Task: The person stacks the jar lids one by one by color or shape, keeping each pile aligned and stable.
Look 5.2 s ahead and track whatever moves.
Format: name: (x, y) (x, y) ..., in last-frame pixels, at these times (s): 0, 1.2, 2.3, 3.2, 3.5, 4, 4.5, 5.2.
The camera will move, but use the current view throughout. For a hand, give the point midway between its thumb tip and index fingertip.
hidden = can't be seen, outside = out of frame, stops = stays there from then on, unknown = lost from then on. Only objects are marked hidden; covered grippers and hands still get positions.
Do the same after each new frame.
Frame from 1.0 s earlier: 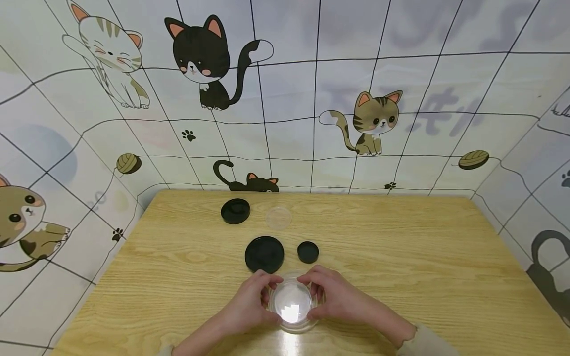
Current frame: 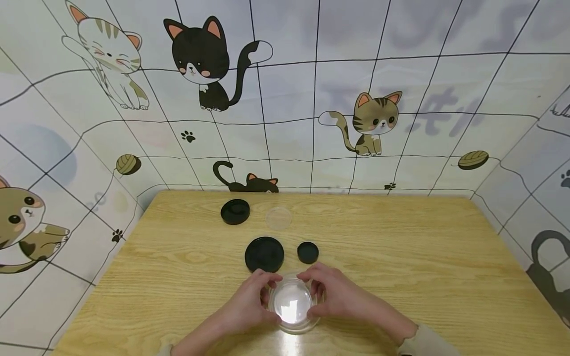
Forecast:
small clear lid: (279, 219) (279, 219) (279, 219) (289, 221) (293, 235) (293, 262) (289, 285) (291, 299)
left hand: (285, 300) (271, 218) (277, 221) (283, 223) (287, 238) (285, 265) (282, 289) (285, 302)
right hand: (306, 296) (296, 216) (293, 220) (303, 222) (307, 236) (307, 263) (303, 286) (303, 300)

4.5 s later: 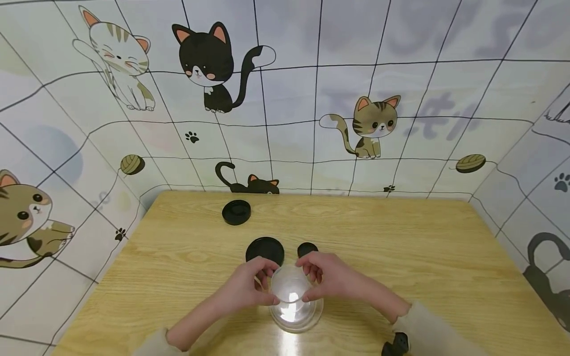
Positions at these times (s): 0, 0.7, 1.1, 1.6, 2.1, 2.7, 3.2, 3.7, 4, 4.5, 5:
small clear lid: (289, 283) (291, 298) stops
left hand: (283, 287) (285, 300) (286, 302) (286, 303) (286, 303) (286, 286) (264, 261) (251, 247) (252, 250) (255, 255) (256, 257)
right hand: (303, 284) (303, 298) (303, 299) (303, 300) (303, 300) (306, 277) (294, 245) (285, 241) (282, 243) (282, 249) (282, 250)

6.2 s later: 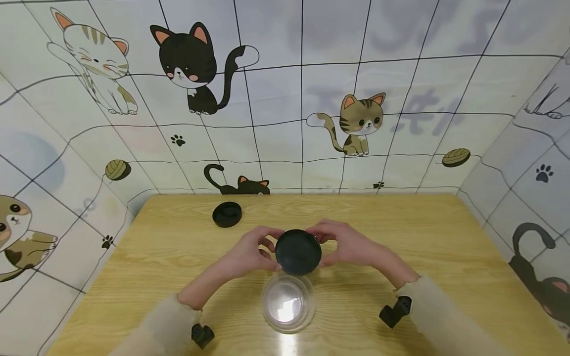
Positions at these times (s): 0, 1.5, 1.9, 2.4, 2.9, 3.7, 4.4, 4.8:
large black lid: (298, 252) (388, 304) (386, 301) (388, 301) (375, 297) stops
left hand: (286, 252) (367, 300) (364, 297) (363, 298) (362, 295) (297, 241) (272, 225) (252, 212)
right hand: (315, 249) (396, 301) (394, 296) (394, 296) (398, 291) (358, 240) (327, 216) (309, 210)

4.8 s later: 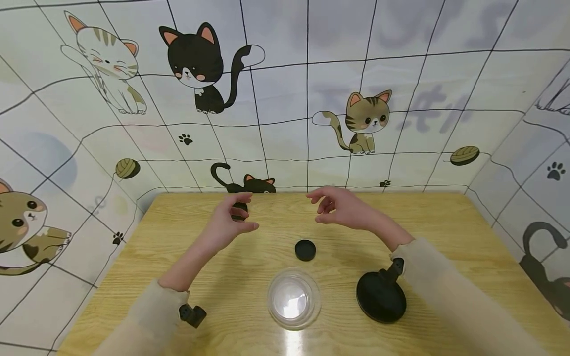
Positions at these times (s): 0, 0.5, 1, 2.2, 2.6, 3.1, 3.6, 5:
left hand: (257, 210) (226, 208) (214, 209) (215, 210) (219, 210) (217, 211) (220, 213) (229, 217)
right hand: (315, 208) (294, 199) (275, 200) (256, 203) (253, 207) (251, 209) (248, 210) (247, 212)

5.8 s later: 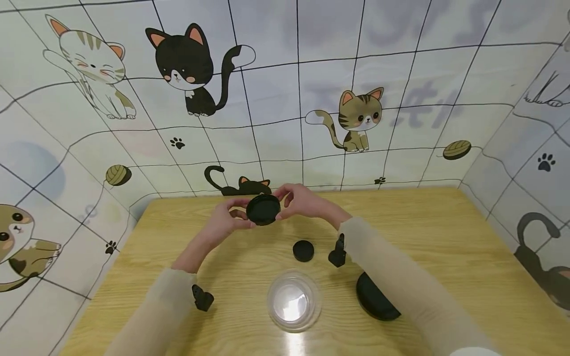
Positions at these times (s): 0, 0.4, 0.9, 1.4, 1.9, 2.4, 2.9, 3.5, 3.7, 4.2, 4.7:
medium black lid: (263, 209) (296, 219) (336, 236) (359, 256) (375, 275) (381, 289) (381, 292) (382, 293) stops
left hand: (256, 213) (288, 222) (326, 239) (349, 261) (365, 279) (372, 291) (372, 295) (372, 297) (371, 292) (341, 249) (300, 231)
right hand: (278, 207) (313, 217) (354, 236) (377, 256) (392, 275) (396, 289) (396, 294) (396, 295) (397, 289) (370, 241) (332, 221)

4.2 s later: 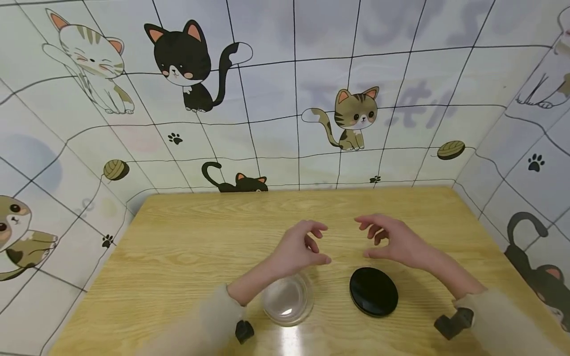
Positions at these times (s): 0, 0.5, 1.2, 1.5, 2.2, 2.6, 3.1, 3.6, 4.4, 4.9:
small black lid: (298, 246) (298, 246) (298, 246) (298, 246) (296, 246) (296, 247) (301, 248) (323, 251) (370, 282) (374, 290)
left hand: (334, 244) (295, 227) (293, 242) (294, 243) (295, 247) (296, 248) (299, 248) (318, 252) (363, 284) (368, 292)
right hand: (362, 238) (326, 217) (309, 243) (309, 245) (307, 249) (307, 248) (311, 248) (332, 252) (375, 283) (379, 291)

